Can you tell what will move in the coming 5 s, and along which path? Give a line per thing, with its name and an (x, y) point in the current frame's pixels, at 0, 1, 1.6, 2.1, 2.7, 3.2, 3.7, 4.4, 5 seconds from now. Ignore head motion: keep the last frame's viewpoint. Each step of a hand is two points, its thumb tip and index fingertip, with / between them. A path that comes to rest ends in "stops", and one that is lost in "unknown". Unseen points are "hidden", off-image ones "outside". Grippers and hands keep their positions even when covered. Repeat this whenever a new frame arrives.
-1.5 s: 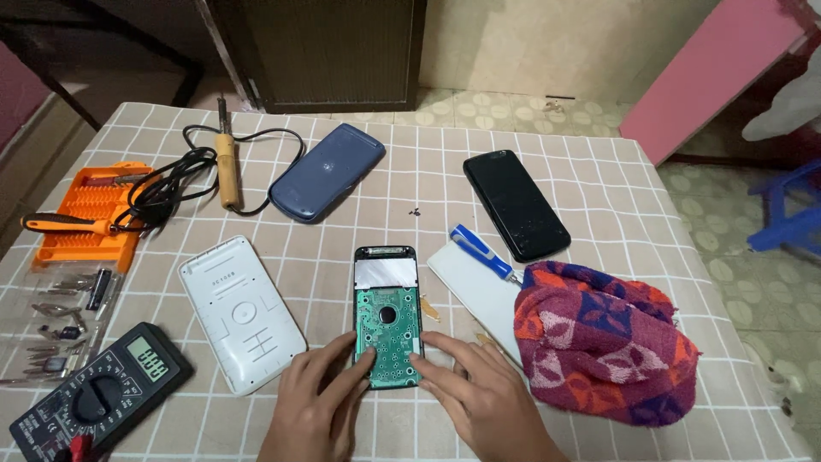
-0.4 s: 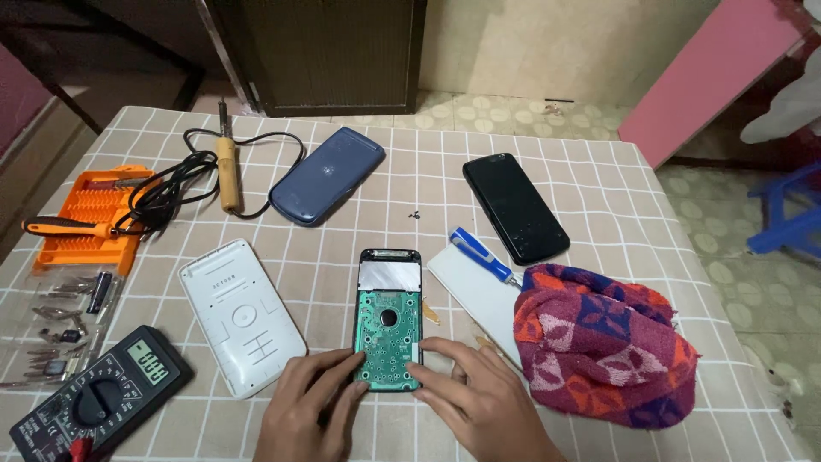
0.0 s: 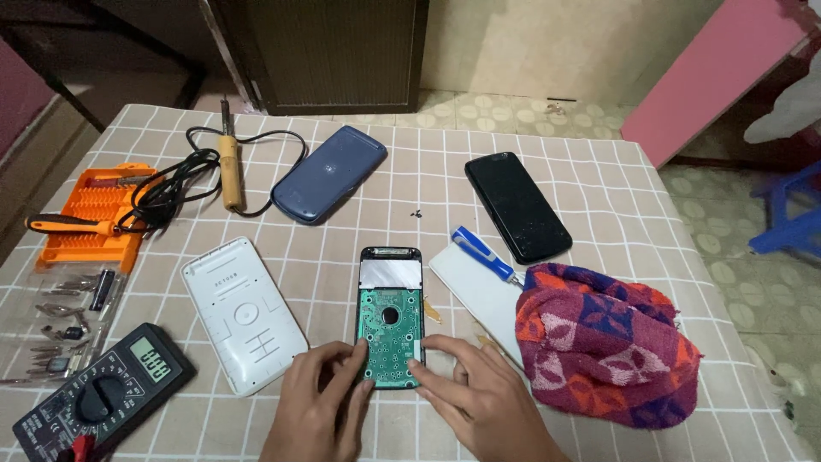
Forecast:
calculator body with green circuit board: (390, 317) (405, 321) (394, 318) (396, 332) (379, 389) (383, 407) (392, 407) (415, 433) (394, 415)
left hand: (367, 383)/(363, 342) (397, 347)/(367, 359) (391, 345)/(369, 350) (396, 356)/(373, 337) (307, 338)/(427, 326) (312, 363)/(346, 297) (390, 396)/(368, 307) (430, 432)/(430, 348) (385, 435)/(438, 353)
right hand: (423, 389)/(411, 364) (388, 404)/(428, 341) (368, 381)/(442, 305) (374, 398)/(429, 326) outside/(397, 381) (468, 451)/(466, 415) (450, 458)/outside (457, 401)/(457, 393) (468, 420)/(479, 435)

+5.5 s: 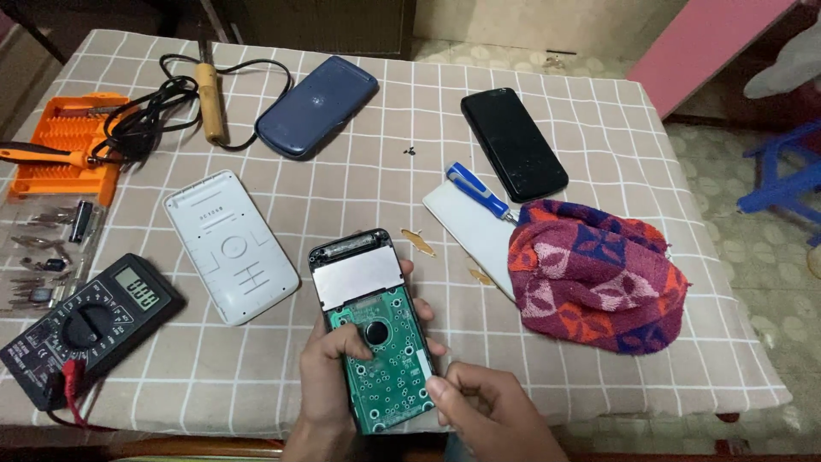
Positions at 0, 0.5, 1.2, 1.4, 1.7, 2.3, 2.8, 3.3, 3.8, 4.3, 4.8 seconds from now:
calculator body with green circuit board: (373, 331) (365, 326) (364, 320) (360, 319) (363, 320) (371, 323) (368, 322) (376, 323) (376, 327) (368, 326) (340, 341)
left hand: (367, 352)/(410, 266) (358, 341)/(396, 260) (357, 324)/(388, 257) (338, 295)/(385, 255) (330, 297)/(389, 257) (345, 302)/(401, 262) (294, 283)/(386, 258) (384, 295)/(408, 263) (340, 282)/(376, 244) (291, 277)/(385, 248) (298, 334)/(271, 303)
right hand: (428, 384)/(451, 422) (427, 380)/(431, 429) (398, 399)/(404, 447) (392, 398)/(399, 446) (392, 398)/(396, 450) (392, 395)/(400, 453) unknown

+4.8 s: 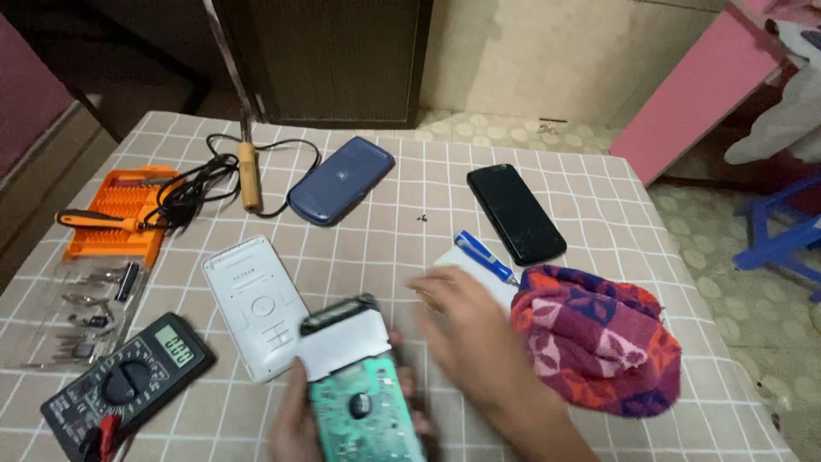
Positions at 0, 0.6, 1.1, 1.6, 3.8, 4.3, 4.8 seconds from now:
calculator body with green circuit board: (359, 399) (236, 416) (292, 380) (226, 384) hidden hidden hidden
white calculator back cover: (259, 307) (259, 307) (259, 307) (338, 334) (394, 379) (400, 376) (383, 367)
left hand: (321, 391)/(296, 360) (189, 402)/(225, 359) (227, 338)/(286, 329) (156, 370)/(242, 315) (335, 339)/(387, 300) (360, 339)/(388, 306) unknown
right hand: (416, 307)/(405, 287) (417, 432)/(431, 369) unknown

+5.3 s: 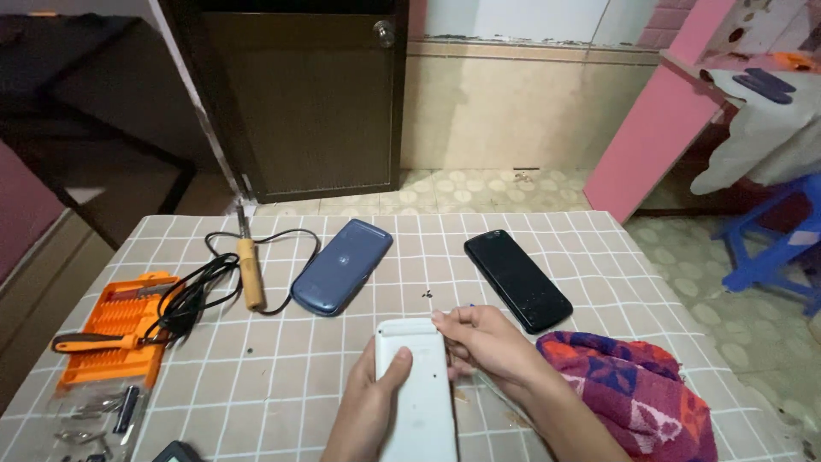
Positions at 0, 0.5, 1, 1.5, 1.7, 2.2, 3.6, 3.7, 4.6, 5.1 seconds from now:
white calculator back cover: (416, 391) (409, 386) (406, 389) (407, 390) (409, 389) (409, 367) stops
dark blue calculator: (341, 267) (341, 267) (341, 267) (341, 267) (341, 267) (348, 260) (385, 296) (386, 297) (393, 295) (324, 244)
left hand: (407, 350)/(412, 336) (405, 346)/(393, 334) (408, 362)/(368, 350) (403, 368)/(362, 339) (408, 364)/(366, 341) (368, 280)/(300, 242) (385, 314)/(349, 253) (391, 312)/(351, 253) (402, 321)/(362, 250) (346, 276)/(284, 245)
right hand: (431, 316)/(445, 339) (427, 315)/(430, 333) (416, 329)/(429, 341) (414, 331)/(428, 341) (414, 331)/(426, 341) (417, 331)/(427, 328) (434, 323)/(443, 306) (433, 324)/(442, 311) (437, 319)/(451, 307) (487, 274)/(476, 265)

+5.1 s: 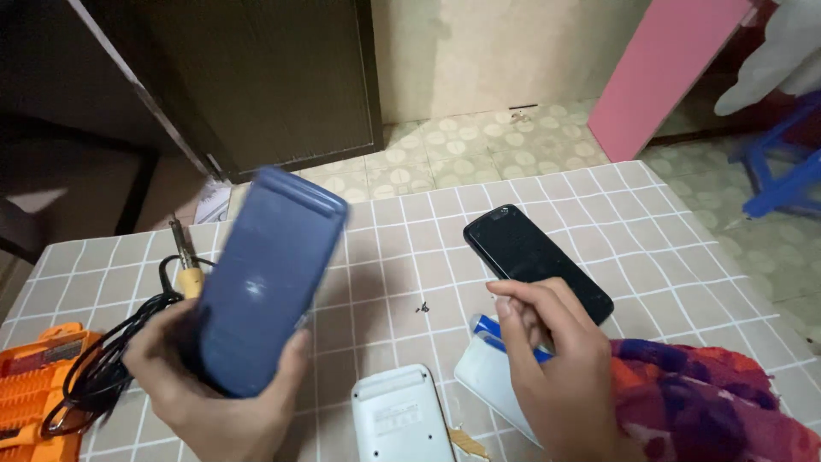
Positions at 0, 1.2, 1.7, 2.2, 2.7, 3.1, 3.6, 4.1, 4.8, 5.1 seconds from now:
dark blue calculator: (266, 280) (317, 294) (311, 290) (322, 299) (332, 305) (313, 288) (156, 272) (173, 279) (199, 276) (267, 287)
left hand: (298, 333)/(188, 308) (331, 338)/(254, 299) (326, 335)/(249, 300) (333, 342)/(261, 304) (346, 347)/(274, 303) (331, 332)/(253, 295) (170, 309)/(99, 326) (198, 304)/(109, 325) (225, 303)/(138, 310) (289, 329)/(201, 300)
right hand: (506, 304)/(488, 289) (413, 303)/(435, 306) (415, 299)/(429, 304) (415, 296)/(429, 306) (445, 296)/(423, 300) (430, 303)/(430, 302) (433, 289)/(441, 302) (365, 238)/(360, 239) (334, 221)/(332, 222) (389, 247)/(396, 259)

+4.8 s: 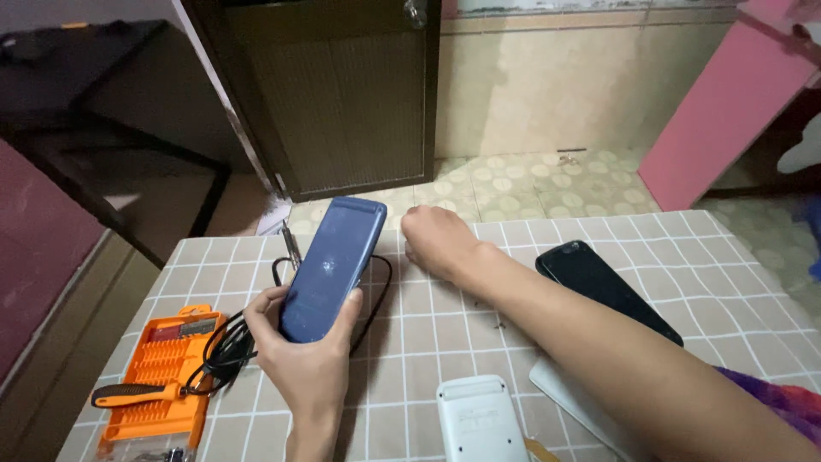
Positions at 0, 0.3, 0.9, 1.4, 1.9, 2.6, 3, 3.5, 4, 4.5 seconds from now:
dark blue calculator: (331, 269) (383, 285) (481, 336) (491, 341) (517, 341) (496, 344) (494, 338) (487, 331) (476, 327) (470, 321)
left hand: (353, 293)/(287, 291) (399, 322)/(336, 289) (476, 381)/(423, 335) (479, 387)/(434, 361) (527, 375)/(456, 362) (524, 386)/(455, 348) (515, 385)/(448, 341) (505, 381)/(442, 338) (497, 374)/(432, 336) (487, 372)/(413, 335)
right hand: (421, 238)/(418, 239) (486, 262)/(492, 273) (582, 329)/(579, 337) (594, 336)/(592, 352) (588, 339)/(598, 362) (590, 335)/(571, 324) (588, 328)/(570, 325) (576, 328)/(560, 315) (557, 326)/(544, 317) (569, 325)/(551, 317)

